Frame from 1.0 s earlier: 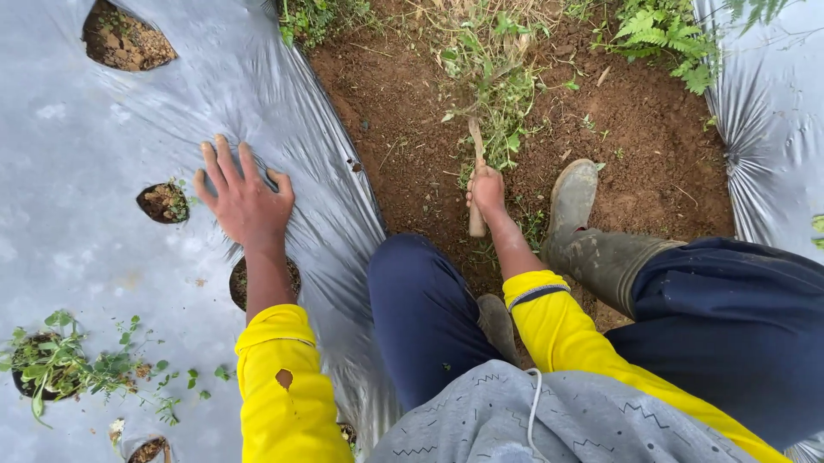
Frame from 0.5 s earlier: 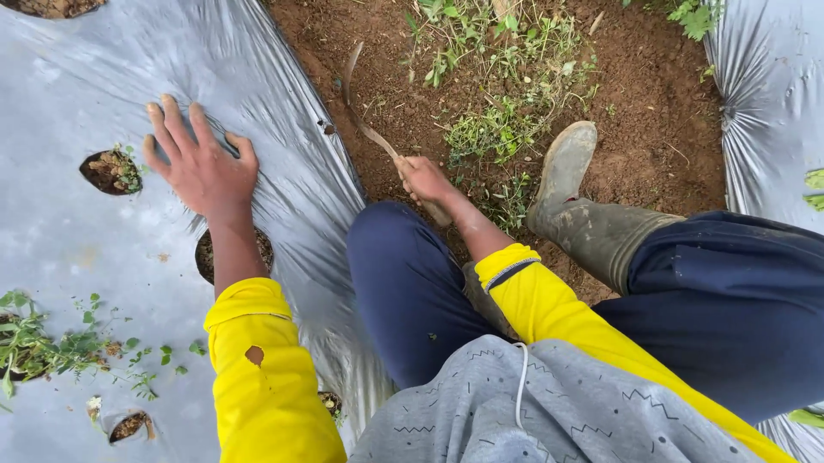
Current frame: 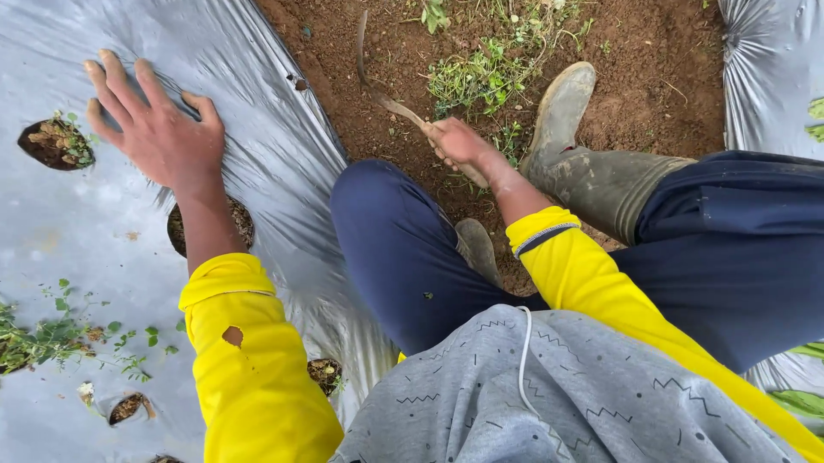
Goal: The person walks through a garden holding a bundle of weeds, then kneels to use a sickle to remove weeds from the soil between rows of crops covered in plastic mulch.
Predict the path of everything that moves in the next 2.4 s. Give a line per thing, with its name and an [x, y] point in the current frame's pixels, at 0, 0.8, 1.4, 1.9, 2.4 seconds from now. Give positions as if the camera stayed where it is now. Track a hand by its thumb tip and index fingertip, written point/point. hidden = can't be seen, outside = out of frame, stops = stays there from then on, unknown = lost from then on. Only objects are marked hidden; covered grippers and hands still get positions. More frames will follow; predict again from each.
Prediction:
sickle with wooden handle: [399, 111] [515, 66] [557, 63] [532, 172] hidden
bunch of loose green weeds: [496, 62] [521, 55] [511, 38] [509, 57] [509, 57]
right hand: [433, 123]/[438, 143] [540, 80]/[549, 101] [585, 66]/[595, 69] [555, 151]/[567, 147] [637, 95]/[652, 100]

